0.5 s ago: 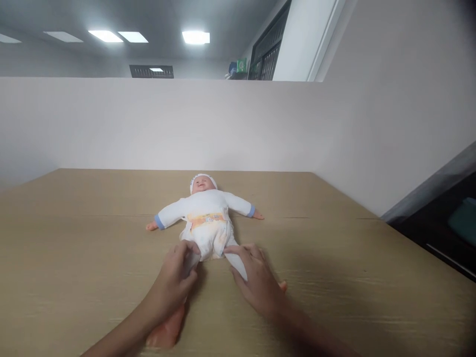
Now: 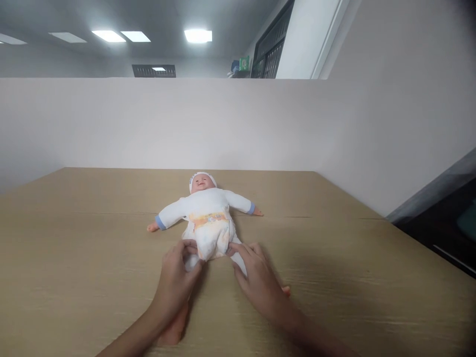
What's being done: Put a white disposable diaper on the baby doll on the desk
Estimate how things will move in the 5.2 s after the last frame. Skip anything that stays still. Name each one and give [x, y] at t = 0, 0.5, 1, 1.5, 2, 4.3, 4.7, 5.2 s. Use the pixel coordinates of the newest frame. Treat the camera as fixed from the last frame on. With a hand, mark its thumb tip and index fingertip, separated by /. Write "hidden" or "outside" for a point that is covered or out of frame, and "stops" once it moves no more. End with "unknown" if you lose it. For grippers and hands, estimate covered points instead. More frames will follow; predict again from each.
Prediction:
left hand: [200, 258]/[199, 248] [203, 254]/[200, 249] [205, 254]/[195, 246] [203, 256]/[197, 252] [198, 259]/[195, 253] [208, 258]/[205, 259] [205, 253]/[199, 259] [209, 262]/[200, 249]
right hand: [239, 262]/[226, 252] [232, 263]/[219, 251] [224, 264]/[222, 248] [215, 260]/[216, 257] [219, 251]/[221, 252] [217, 252]/[216, 250] [219, 246]/[215, 247] [220, 242]/[219, 251]

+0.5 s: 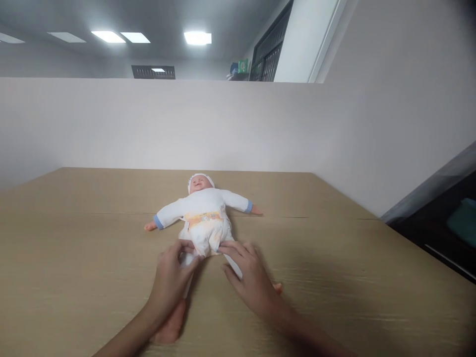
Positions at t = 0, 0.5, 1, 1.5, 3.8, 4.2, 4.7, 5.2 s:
left hand: [200, 254]/[196, 249] [201, 254]/[192, 246] [200, 256]/[193, 251] [195, 259]/[191, 252] [204, 257]/[201, 258] [202, 252]/[195, 259] [205, 261]/[197, 249] [208, 259]/[210, 253]
right hand: [228, 262]/[215, 251] [220, 263]/[218, 248] [211, 259]/[212, 257] [215, 251]/[217, 251] [213, 251]/[213, 250] [215, 245]/[211, 247] [216, 242]/[215, 251] unknown

